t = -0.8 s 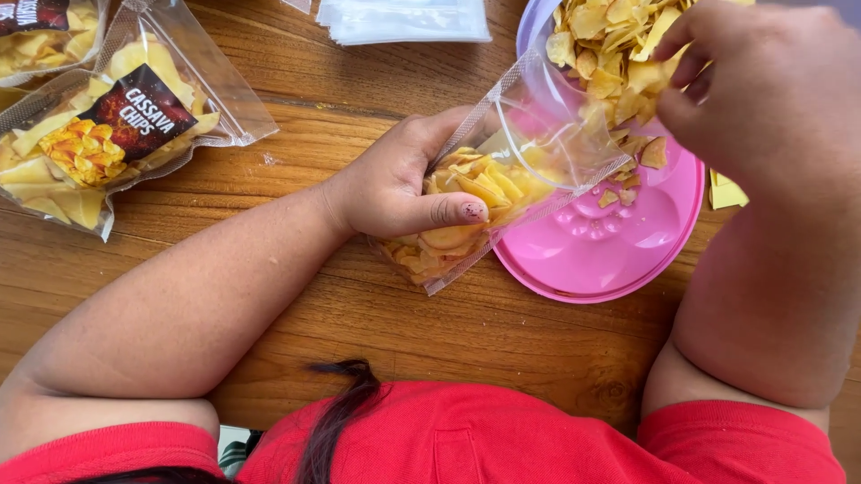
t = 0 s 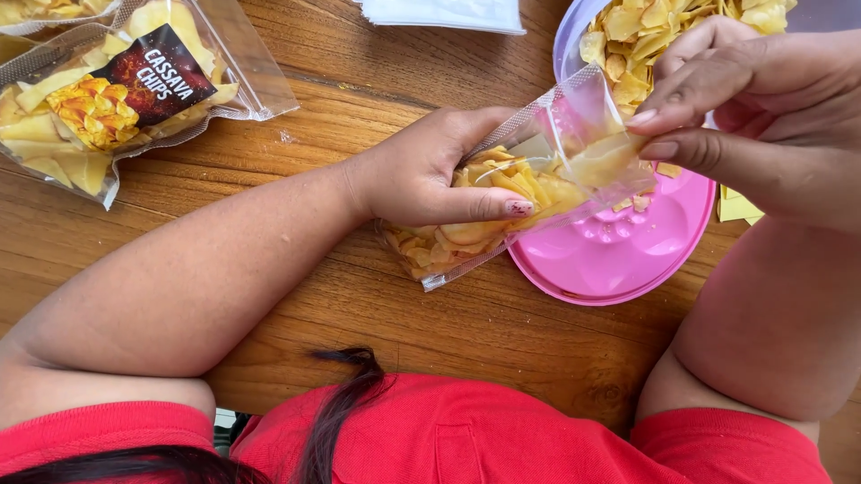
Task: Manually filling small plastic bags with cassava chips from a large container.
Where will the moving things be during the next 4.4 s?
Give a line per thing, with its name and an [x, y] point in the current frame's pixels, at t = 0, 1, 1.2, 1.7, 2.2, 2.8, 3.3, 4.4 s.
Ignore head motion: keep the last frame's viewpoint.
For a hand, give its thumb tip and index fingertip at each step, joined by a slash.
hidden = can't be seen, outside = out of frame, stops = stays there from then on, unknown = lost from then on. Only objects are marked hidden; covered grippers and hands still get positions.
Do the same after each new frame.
clear unlabeled zip bag of chips: [511, 188] [506, 201] [506, 200] [510, 201] [508, 196] [503, 198] [503, 199] [547, 163]
large yellow cassava chip: [605, 157] [559, 204] [560, 201] [564, 206] [559, 194] [544, 225] [537, 232] hidden
left hand: [523, 212]/[550, 150] [523, 190]/[545, 168] [525, 193]/[551, 162] [528, 206]/[538, 168] [507, 207]/[555, 143] [516, 216]/[556, 148] [518, 211]/[556, 151] [523, 210]/[567, 116]
right hand: [640, 155]/[639, 116] [606, 187]/[579, 177] [604, 189]/[585, 179] [606, 186]/[593, 188] [599, 171]/[595, 166] [583, 213]/[570, 198] [574, 214]/[572, 200] [702, 58]/[710, 35]

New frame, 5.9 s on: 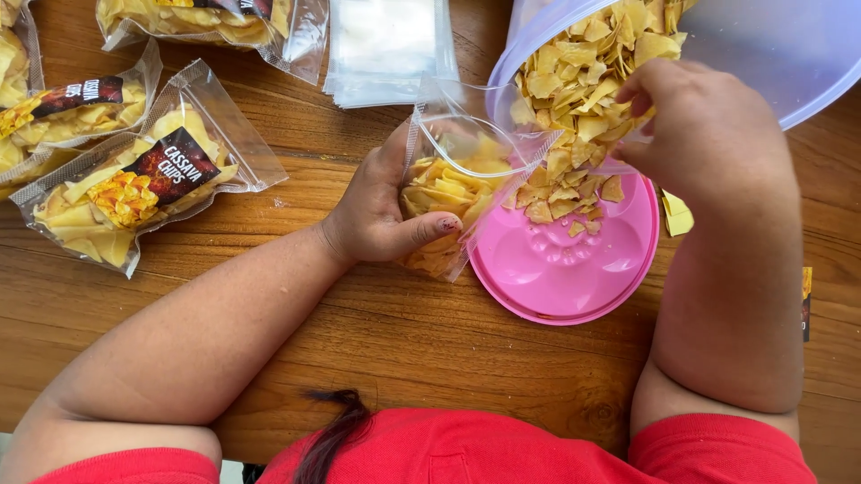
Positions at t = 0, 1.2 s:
right hand: [629, 144]/[627, 101] [664, 23]/[665, 6]

